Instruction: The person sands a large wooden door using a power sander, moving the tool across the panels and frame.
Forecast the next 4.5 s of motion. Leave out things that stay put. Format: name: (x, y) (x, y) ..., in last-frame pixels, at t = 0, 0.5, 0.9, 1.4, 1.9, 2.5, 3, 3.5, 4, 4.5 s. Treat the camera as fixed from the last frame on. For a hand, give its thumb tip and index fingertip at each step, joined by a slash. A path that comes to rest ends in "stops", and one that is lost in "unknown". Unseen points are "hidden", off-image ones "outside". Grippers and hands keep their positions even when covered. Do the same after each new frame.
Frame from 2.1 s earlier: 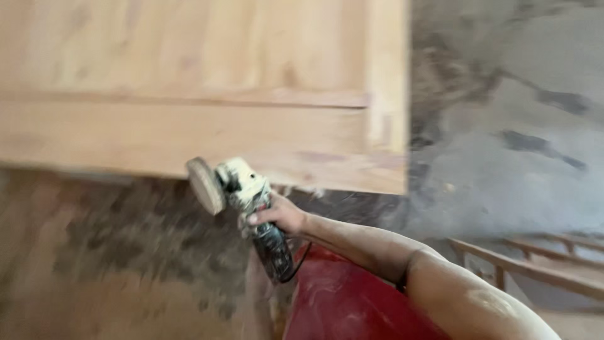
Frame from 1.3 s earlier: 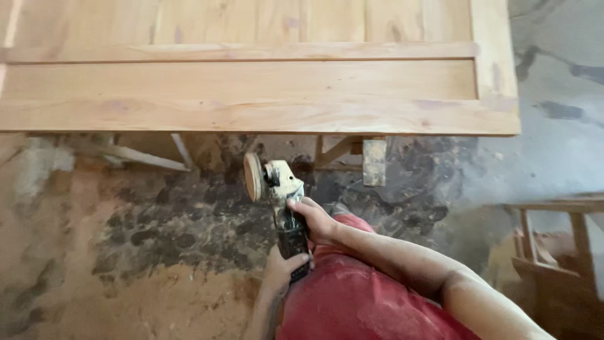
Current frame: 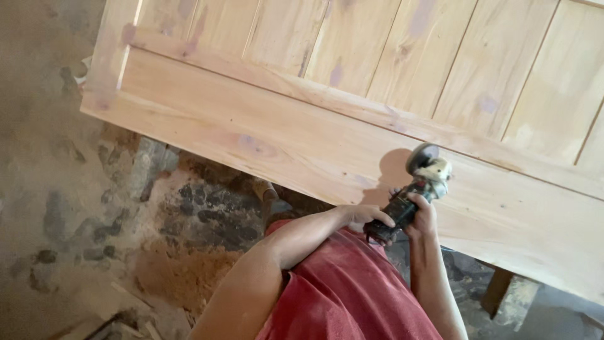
cream and black power sander: (425, 186) (262, 131) (204, 111) (286, 133) (212, 103) (142, 74) (184, 93) (251, 118) (168, 84) (143, 73)
left hand: (395, 224)/(397, 232) (253, 154)/(262, 165) (200, 138)/(218, 150) (271, 152)/(282, 165) (207, 129)/(223, 140) (144, 103)/(160, 112) (183, 122)/(197, 128) (243, 138)/(253, 152) (164, 102)/(185, 109) (141, 93)/(163, 99)
right hand: (413, 196)/(407, 186) (236, 142)/(239, 140) (178, 122)/(182, 120) (260, 135)/(263, 136) (184, 107)/(190, 109) (114, 67)/(131, 82) (157, 82)/(171, 94) (235, 102)/(239, 109) (144, 76)/(155, 90) (118, 64)/(144, 81)

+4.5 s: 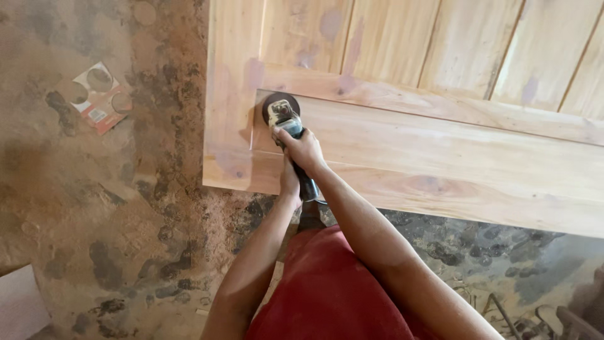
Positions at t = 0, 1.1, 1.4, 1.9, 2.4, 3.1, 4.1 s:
cream and black power sander: (288, 127) (460, 156) (415, 160) (333, 147) (287, 130) (281, 150) (342, 163)
left hand: (285, 151)/(302, 147) (449, 172)/(441, 167) (406, 182)/(401, 186) (328, 169)/(337, 170) (289, 153)/(305, 156) (280, 174)/(300, 176) (337, 184)/(342, 184)
right hand: (277, 130)/(294, 137) (469, 154)/(450, 154) (417, 161)/(408, 160) (326, 148)/(321, 150) (273, 135)/(274, 144) (266, 156)/(274, 158) (335, 164)/(331, 162)

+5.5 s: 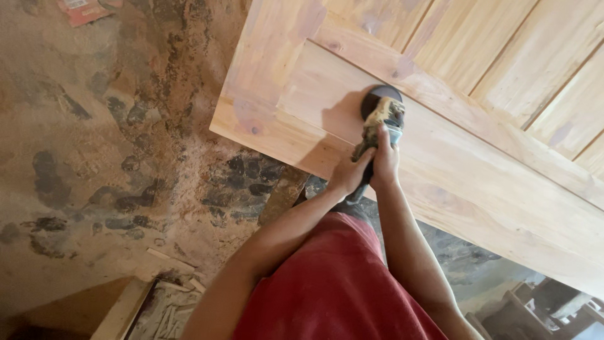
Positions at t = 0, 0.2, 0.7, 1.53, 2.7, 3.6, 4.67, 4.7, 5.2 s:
cream and black power sander: (385, 127) (362, 119) (320, 111) (319, 111) (334, 110) (344, 83) (357, 102) (357, 104) (366, 130)
left hand: (371, 151)/(369, 153) (351, 144)/(353, 150) (311, 137)/(323, 144) (316, 138)/(331, 144) (347, 133)/(359, 130) (361, 105)/(374, 106) (371, 126)/(383, 126) (371, 127)/(384, 127) (373, 153)/(381, 146)
right hand: (384, 127)/(372, 128) (358, 119)/(349, 122) (309, 112)/(306, 115) (306, 115)/(307, 117) (323, 121)/(327, 121) (333, 92)/(337, 97) (345, 114)/(347, 116) (346, 114)/(348, 116) (359, 139)/(359, 132)

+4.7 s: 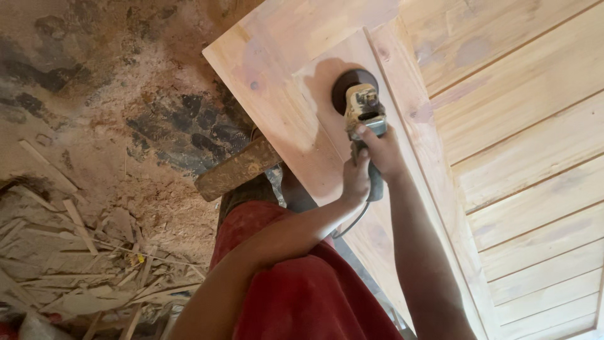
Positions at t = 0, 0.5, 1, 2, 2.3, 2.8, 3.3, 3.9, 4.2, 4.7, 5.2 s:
cream and black power sander: (368, 123) (359, 151) (368, 172) (366, 198) (381, 222) (349, 174) (327, 134) (393, 244) (403, 261) (399, 248) (380, 221)
left hand: (365, 151)/(373, 156) (353, 175)/(360, 172) (352, 192)/(353, 190) (347, 212)/(346, 215) (360, 236)/(355, 230) (325, 188)/(325, 185) (298, 153)/(304, 153) (374, 254)/(368, 247) (385, 269)/(377, 260) (381, 257)/(375, 250) (361, 232)/(354, 230)
right hand: (359, 128)/(356, 130) (353, 157)/(354, 150) (366, 174)/(359, 171) (364, 201)/(358, 196) (382, 226)/(373, 219) (350, 179)/(345, 174) (328, 141)/(326, 143) (399, 250)/(389, 242) (410, 267)/(400, 257) (404, 251)/(394, 243) (382, 223)/(374, 217)

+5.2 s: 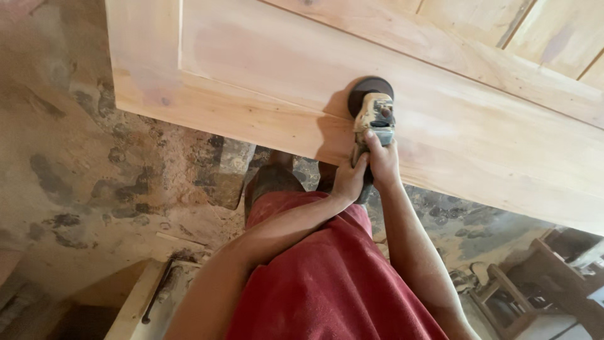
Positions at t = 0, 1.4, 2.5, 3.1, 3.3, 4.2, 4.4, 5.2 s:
cream and black power sander: (377, 130) (492, 158) (390, 115) (319, 77) (357, 94) (301, 71) (347, 86) (357, 90)
left hand: (365, 154)/(366, 157) (475, 176)/(464, 172) (370, 137)/(372, 145) (307, 111)/(325, 111) (339, 122)/(349, 121) (292, 105)/(313, 105) (333, 115)/(345, 115) (345, 117)/(356, 120)
right hand: (370, 132)/(363, 131) (500, 159)/(489, 155) (390, 115)/(380, 113) (310, 83)/(312, 93) (352, 99)/(348, 101) (290, 80)/(296, 89) (343, 91)/(340, 94) (355, 98)/(352, 106)

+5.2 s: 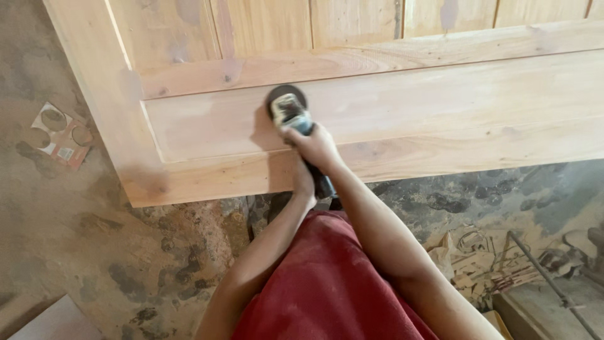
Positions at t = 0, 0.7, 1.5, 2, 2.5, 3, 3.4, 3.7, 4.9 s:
cream and black power sander: (295, 124) (408, 112) (410, 116) (322, 123) (300, 130) (451, 115) (569, 101) (541, 101) (372, 111)
left hand: (300, 148)/(317, 145) (399, 138)/(400, 137) (399, 141)/(406, 151) (317, 151)/(329, 147) (307, 156)/(320, 146) (436, 138)/(441, 135) (563, 122)/(541, 144) (536, 118)/(512, 128) (373, 137)/(391, 128)
right hand: (286, 133)/(293, 138) (411, 112)/(401, 120) (410, 118)/(401, 120) (313, 128)/(315, 129) (293, 136)/(309, 138) (465, 115)/(457, 121) (590, 92)/(558, 99) (555, 92)/(526, 98) (372, 116)/(380, 121)

